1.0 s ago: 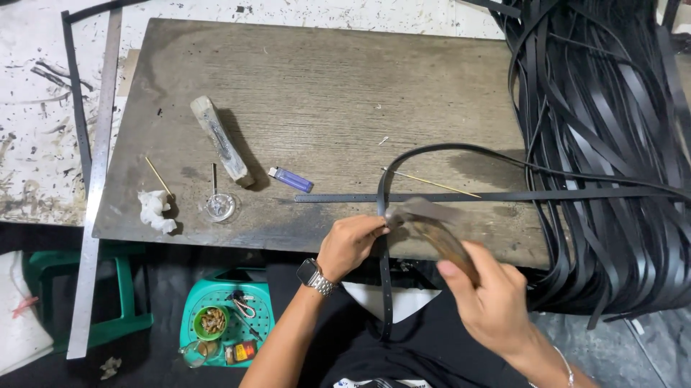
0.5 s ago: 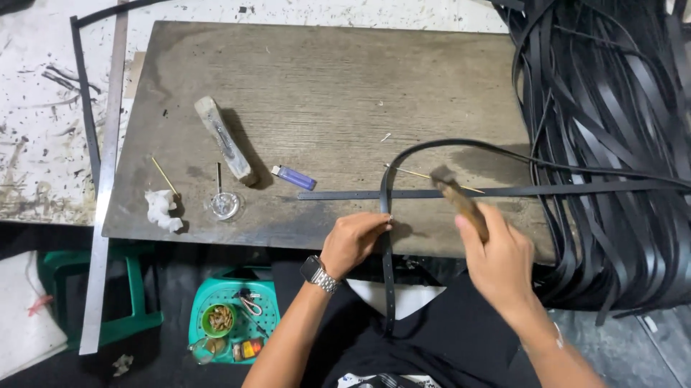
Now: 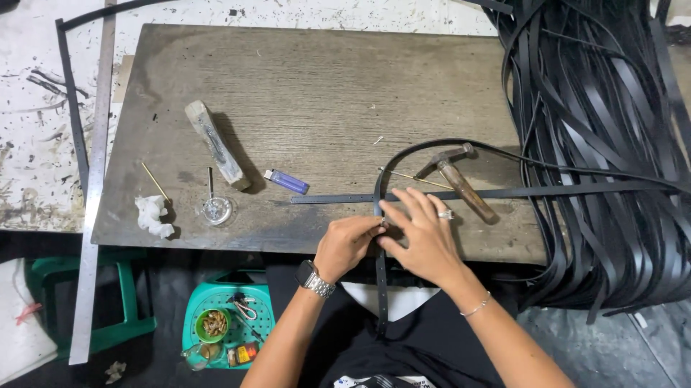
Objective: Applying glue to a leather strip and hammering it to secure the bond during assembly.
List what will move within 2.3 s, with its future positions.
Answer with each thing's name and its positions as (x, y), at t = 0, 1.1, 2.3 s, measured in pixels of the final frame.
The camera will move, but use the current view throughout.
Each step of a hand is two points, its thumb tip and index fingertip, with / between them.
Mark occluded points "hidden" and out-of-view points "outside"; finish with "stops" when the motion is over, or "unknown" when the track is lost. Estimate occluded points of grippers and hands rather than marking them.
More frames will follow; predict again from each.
black leather strip: (456, 142) (452, 143) (439, 148)
thin metal punch: (383, 224) (358, 248) (311, 233)
left hand: (379, 226)/(385, 222) (353, 250)/(364, 262) (313, 230)/(324, 241)
right hand: (381, 240)/(380, 204) (378, 216)/(381, 214) (371, 277)/(363, 282)

